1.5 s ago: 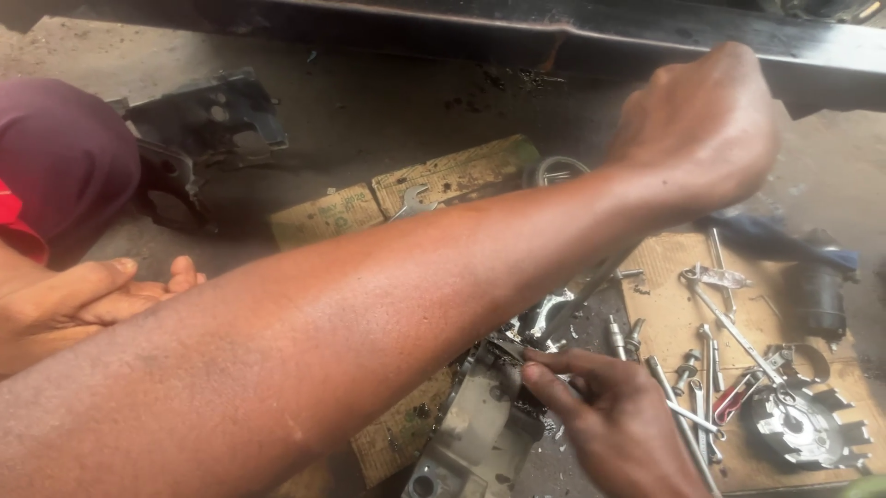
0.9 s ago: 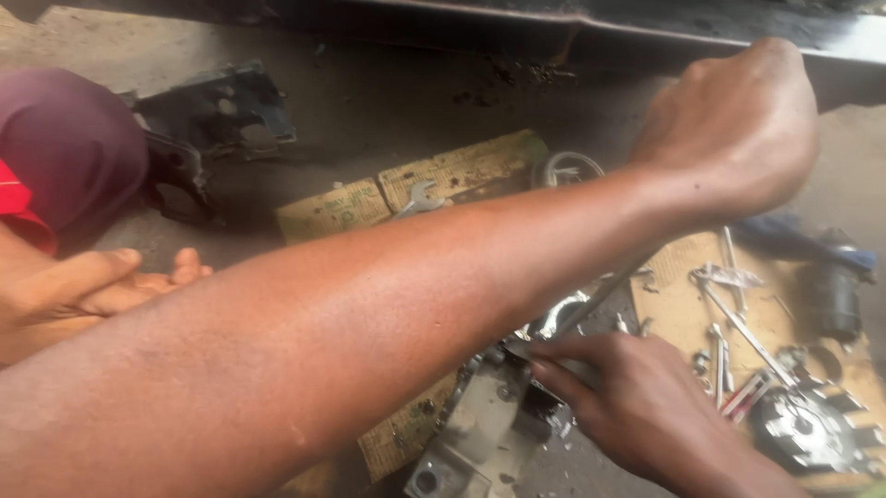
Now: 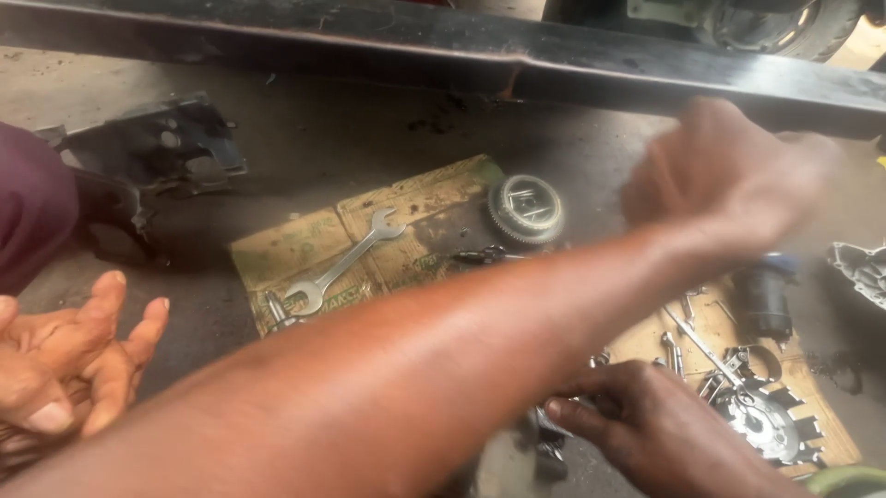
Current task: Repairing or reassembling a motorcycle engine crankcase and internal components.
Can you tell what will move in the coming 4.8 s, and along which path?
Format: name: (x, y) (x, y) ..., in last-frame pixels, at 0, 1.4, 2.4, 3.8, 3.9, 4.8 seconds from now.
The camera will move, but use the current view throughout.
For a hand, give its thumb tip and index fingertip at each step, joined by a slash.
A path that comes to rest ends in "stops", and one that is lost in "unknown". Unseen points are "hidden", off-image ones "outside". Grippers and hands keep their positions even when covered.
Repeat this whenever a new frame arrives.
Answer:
metal crankcase half with long studs: (533, 436) (540, 406) (544, 404) (549, 400) (550, 401) (542, 398)
flat metal scraper blade: hidden (637, 380) (640, 394) (620, 382) (610, 378) (602, 379)
left hand: (789, 154)/(752, 188) (676, 185)/(643, 193) (677, 170)/(643, 193) (690, 178)/(655, 191) (693, 178)/(656, 188) (687, 178)/(653, 198)
right hand: (557, 418)/(556, 410) (642, 407)/(625, 362) (651, 421)/(657, 408) (625, 406)/(628, 374) (625, 416)/(616, 388) (619, 411)/(607, 374)

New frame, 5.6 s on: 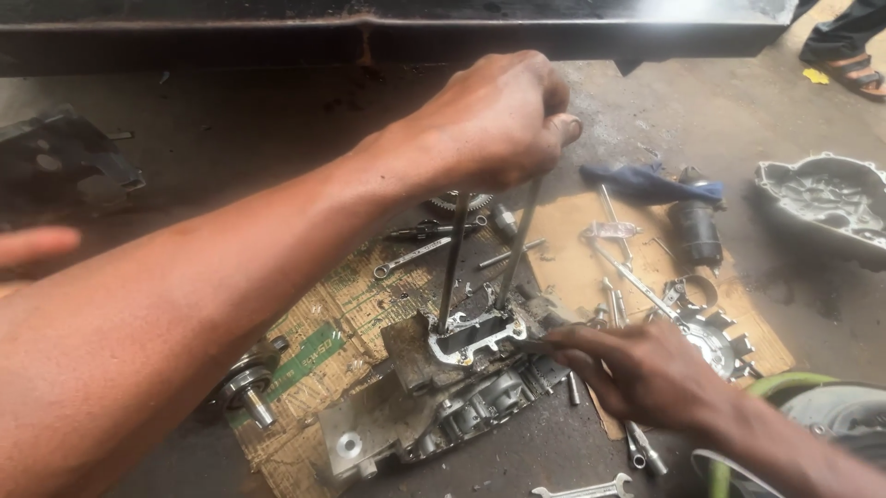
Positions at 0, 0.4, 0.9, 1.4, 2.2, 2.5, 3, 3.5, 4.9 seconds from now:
flat metal scraper blade: (543, 346) (546, 357) (527, 349) (535, 340) (548, 343) (538, 333) (530, 328) (540, 337) (525, 340)
left hand: (581, 127)/(549, 152) (587, 131)/(556, 148) (577, 137)/(560, 158) (578, 131)/(540, 157) (563, 113)/(537, 139) (553, 114)/(528, 135) (551, 116)/(532, 135) (552, 111)/(526, 133) (561, 117)/(539, 140)
right hand: (561, 368)/(533, 348) (567, 391)/(579, 399) (562, 337)/(566, 343) (582, 327)/(575, 334) (551, 367)/(588, 402) (552, 347)/(593, 375) (538, 343)/(571, 382) (544, 364)/(569, 397) (538, 352)/(565, 392)

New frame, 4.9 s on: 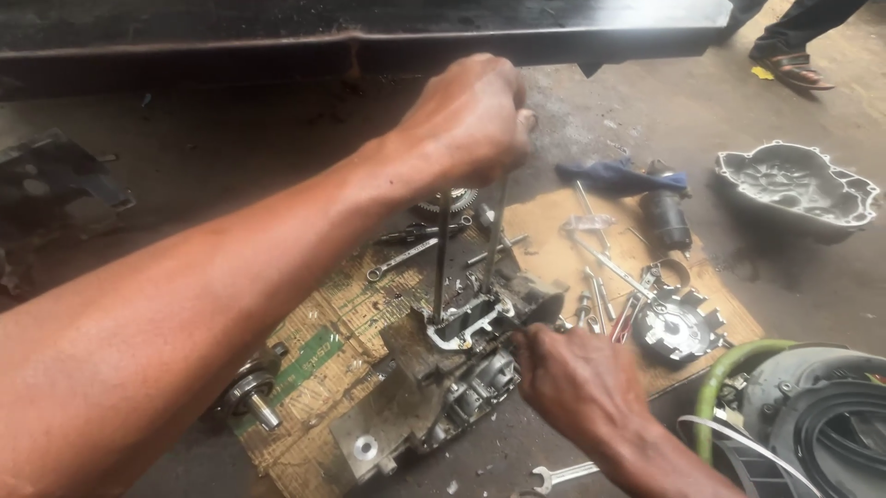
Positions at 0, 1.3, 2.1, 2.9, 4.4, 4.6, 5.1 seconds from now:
metal crankcase half with long studs: (453, 367) (458, 370) (471, 372) (457, 371) (451, 364) stops
left hand: (533, 122)/(515, 143) (537, 122)/(521, 140) (527, 129)/(517, 140) (490, 113)/(473, 146) (474, 123)/(465, 158) (473, 121)/(471, 149) (469, 126)/(467, 148)
right hand: (527, 337)/(554, 372) (523, 349)/(540, 373) (566, 353)/(579, 383) (520, 356)/(544, 370) (501, 366)/(515, 404) (501, 378)/(507, 416) (505, 372)/(516, 409)

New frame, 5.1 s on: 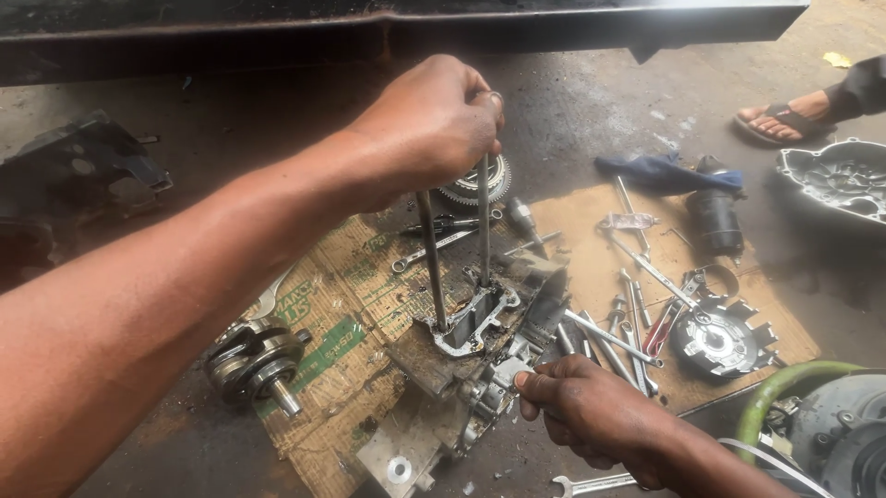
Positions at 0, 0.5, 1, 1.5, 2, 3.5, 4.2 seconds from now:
flat metal scraper blade: hidden (499, 379) (503, 375) (495, 366) (518, 360) (511, 328) (508, 326)
left hand: (495, 107)/(492, 132) (484, 113)/(480, 146) (480, 109)/(471, 145) (482, 95)/(475, 134) (482, 93)/(479, 129) (480, 93)/(475, 124) (495, 105)/(492, 128)
right hand: (522, 374)/(532, 415) (509, 372)/(521, 413) (509, 366)/(529, 407) (504, 369)/(535, 402) (530, 384)/(525, 412) (542, 357)/(518, 323) (549, 314)/(540, 333)

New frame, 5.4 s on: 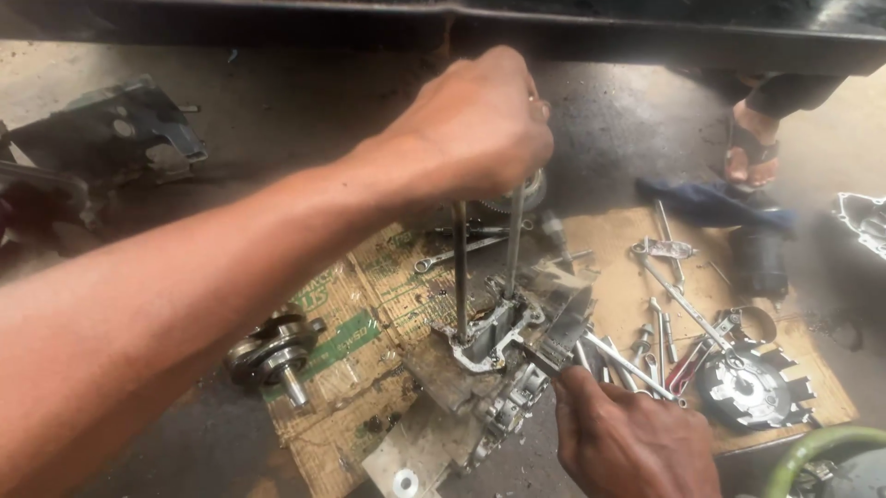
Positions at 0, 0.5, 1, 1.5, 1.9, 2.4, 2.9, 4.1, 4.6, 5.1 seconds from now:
metal crankcase half with long studs: (479, 380) (475, 382) (477, 383) (475, 380) (472, 377) (485, 383) (482, 381) (492, 388) (489, 387) (490, 395)
flat metal scraper blade: (541, 361) (545, 362) (534, 355) (520, 346) (544, 353) (530, 373) (530, 372) (520, 365) (533, 366) (522, 371)
left hand: (544, 116)/(527, 157) (538, 126)/(518, 153) (537, 122)/(520, 144) (533, 110)/(517, 127) (530, 109)/(516, 123) (548, 114)/(555, 140) (543, 114)/(550, 128) (559, 136)/(560, 143) (553, 130)/(560, 140) (562, 136)/(555, 183)
right hand: (563, 395)/(573, 394) (557, 390)/(559, 372) (547, 394)/(567, 401) (541, 337)/(539, 341) (565, 381)/(567, 380) (550, 395)/(542, 392) (554, 397)/(545, 384) (529, 395)/(524, 383) (546, 387)/(532, 365) (518, 389)/(517, 372)

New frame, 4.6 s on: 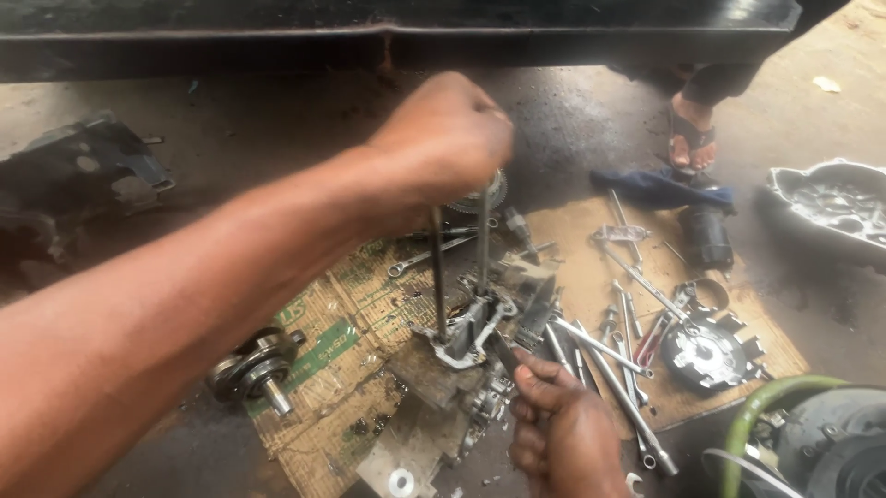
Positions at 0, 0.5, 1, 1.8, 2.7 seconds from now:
metal crankcase half with long studs: (462, 378) (463, 384) (465, 389) (459, 391) (449, 401)
flat metal scraper blade: (507, 357) (497, 364) (545, 362) (501, 372) (483, 423)
left hand: (496, 139)/(504, 148) (504, 144)/(503, 186) (505, 139)/(510, 175) (505, 131)/(508, 168) (535, 141)/(523, 182)
right hand: (519, 375)/(506, 357) (495, 381)/(493, 365) (532, 381)/(552, 364) (518, 370)/(528, 388) (494, 438)/(502, 425)

